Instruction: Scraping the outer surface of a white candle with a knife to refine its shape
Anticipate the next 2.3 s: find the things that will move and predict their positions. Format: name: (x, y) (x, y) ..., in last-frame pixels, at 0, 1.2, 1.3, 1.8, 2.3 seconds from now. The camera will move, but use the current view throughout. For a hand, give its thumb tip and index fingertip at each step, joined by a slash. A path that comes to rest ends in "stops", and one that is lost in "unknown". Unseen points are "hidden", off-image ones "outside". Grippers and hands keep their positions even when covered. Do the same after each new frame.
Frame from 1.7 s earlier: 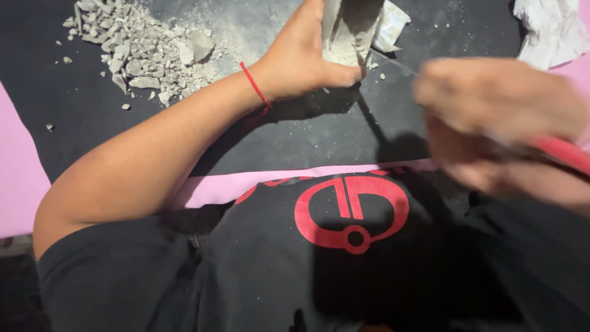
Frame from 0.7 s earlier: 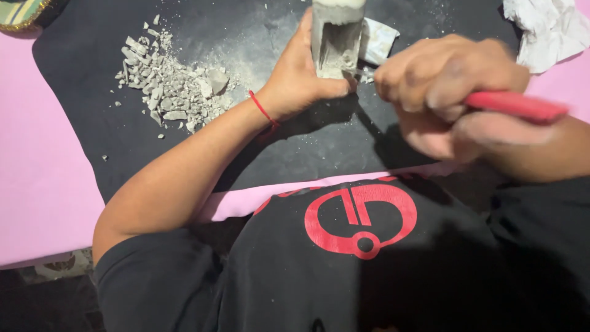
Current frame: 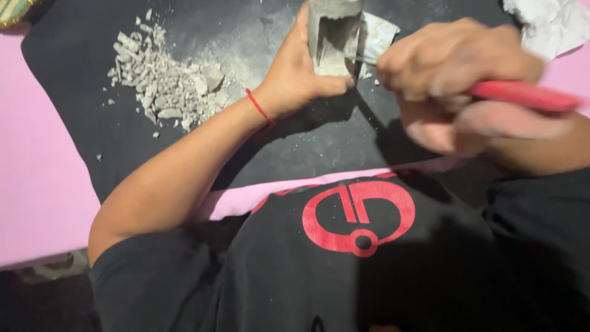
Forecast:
white candle with hollow gray cement base: (335, 30) (335, 34) (335, 36) (335, 32) (332, 17)
slim red-handled knife: (475, 89) (500, 42) (500, 43) (526, 10) (513, 3)
left hand: (353, 84)/(338, 16) (352, 82)/(339, 19) (352, 81)/(339, 19) (355, 81)/(338, 11) (353, 74)/outside
right hand: (459, 126)/(454, 115) (540, 79)/(472, 74) (559, 62)/(476, 64) (583, 25)/(492, 38) outside/(496, 32)

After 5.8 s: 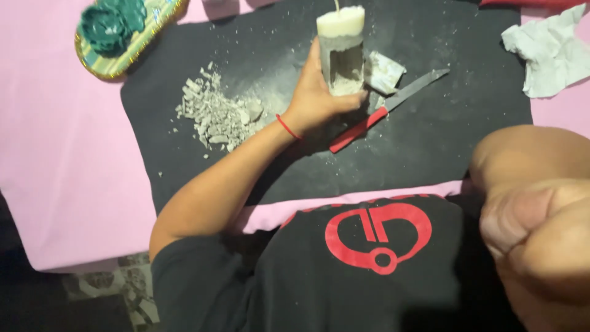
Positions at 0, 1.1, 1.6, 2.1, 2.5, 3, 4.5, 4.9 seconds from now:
white candle with hollow gray cement base: (342, 51) (336, 59) (336, 57) (336, 49) (321, 45) (328, 51) (337, 54) (341, 55)
small grayish scrap of tape: hidden hidden hidden hidden (410, 43) (434, 19) stops
left hand: (366, 94)/(342, 38) (361, 104)/(334, 40) (355, 101)/(333, 48) (361, 97)/(336, 43) (353, 85)/(317, 26) (354, 91)/(325, 46) (352, 88)/(317, 39) (352, 94)/(322, 43)
right hand: outside (520, 183)/(512, 201) (345, 90)/(349, 72) (358, 72)/(362, 75) (422, 22)/(420, 13) (368, 85)/(347, 74) (357, 83)/(348, 79) (352, 88)/(360, 87)

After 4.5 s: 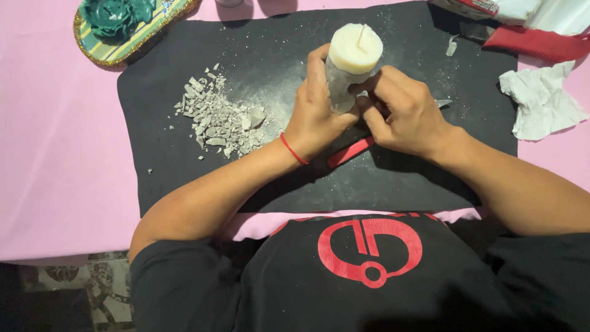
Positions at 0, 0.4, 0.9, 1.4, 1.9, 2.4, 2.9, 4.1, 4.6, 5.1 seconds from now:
white candle with hollow gray cement base: (350, 66) (354, 68) (349, 65) (343, 59) (333, 58) (337, 59) (341, 54) (343, 60) (340, 60) (339, 57)
slim red-handled knife: (367, 144) (367, 144) (367, 144) (367, 144) (375, 137) (394, 129) (548, 95) (421, 118) (417, 139) (446, 101)
left hand: (361, 102)/(333, 49) (359, 108)/(337, 54) (364, 108)/(335, 53) (360, 99)/(326, 44) (348, 80)/(340, 48) (351, 80)/(350, 60) (356, 100)/(328, 37) (357, 104)/(327, 46) stops
right hand: (367, 98)/(358, 92) (360, 102)/(368, 102) (362, 105)/(364, 105) (357, 119)/(348, 104) (379, 160)/(387, 135) (414, 135)/(406, 133) (512, 68)/(468, 99) (375, 94)/(366, 96) (382, 112)/(365, 94) (386, 84)/(376, 88)

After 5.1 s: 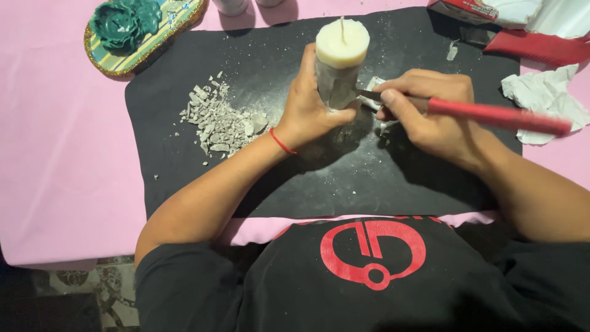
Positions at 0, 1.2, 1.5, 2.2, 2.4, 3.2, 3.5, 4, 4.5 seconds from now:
white candle with hollow gray cement base: (339, 63) (337, 61) (339, 65) (352, 70) (346, 65) (336, 58) (339, 62) (333, 62) (337, 65)
slim red-handled knife: (442, 107) (449, 96) (440, 112) (439, 73) (442, 103) (442, 79) (448, 101) (448, 124) (412, 127)
left hand: (355, 107)/(328, 54) (359, 103)/(333, 51) (357, 109)/(336, 45) (352, 117)/(341, 60) (351, 110)/(338, 59) (353, 101)/(334, 43) (355, 103)/(339, 49) (359, 95)/(346, 70) (351, 97)/(343, 40)
right hand: (385, 90)/(376, 93) (389, 84)/(377, 89) (384, 97)/(373, 94) (385, 85)/(378, 91) (384, 90)/(376, 99) (385, 76)/(372, 80) (383, 87)/(372, 93) (395, 109)/(386, 110) (422, 106)/(389, 65)

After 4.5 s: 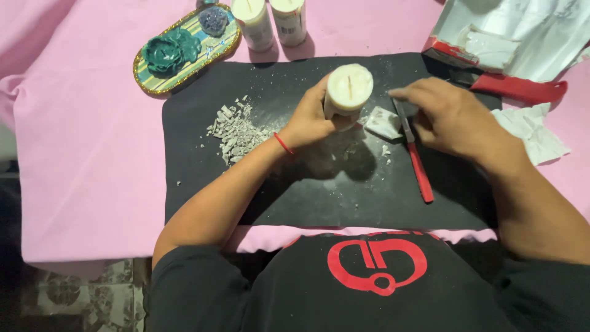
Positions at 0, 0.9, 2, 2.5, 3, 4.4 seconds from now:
white candle with hollow gray cement base: (348, 94) (368, 119) (378, 29) outside outside outside
left hand: (359, 120)/(353, 75) (361, 141)/(362, 95) (357, 126)/(358, 114) (344, 122)/(362, 106) (356, 123)/(359, 113) (288, 104)/(321, 81)
right hand: (419, 130)/(391, 95) (354, 134)/(374, 95) (362, 51)/outside outside outside (345, 58)/(346, 29)

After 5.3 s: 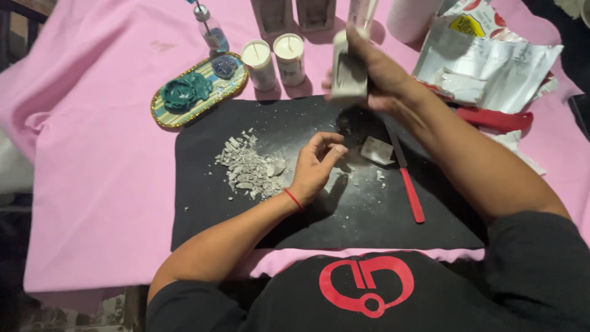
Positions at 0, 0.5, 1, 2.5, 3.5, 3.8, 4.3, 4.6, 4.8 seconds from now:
white candle with hollow gray cement base: (350, 66) (339, 110) (335, 118) (322, 44) stops
small white rectangular block: (377, 150) (377, 150) (377, 150) (377, 150) (379, 148) (376, 153) (344, 98) (461, 54) hidden
white candle in printed paper cup: (289, 58) (289, 58) (289, 58) (289, 58) (399, 92) (421, 99) (398, 136) (381, 193) (385, 179)
left hand: (343, 146)/(342, 140) (333, 139)/(338, 132) (338, 142)/(337, 131) (336, 143)/(340, 140) (395, 198)/(395, 156) (391, 172)/(403, 142) (362, 104)/(352, 80) (471, 68)/(461, 44) (487, 63)/(485, 35)
right hand: (349, 28)/(335, 48) (358, 73)/(319, 95) (355, 79)/(315, 102) (320, 59)/(340, 41) (387, 97)/(413, 85) (408, 111)/(435, 96) (389, 161)/(402, 120) (380, 214)/(373, 177) (384, 203)/(381, 163)

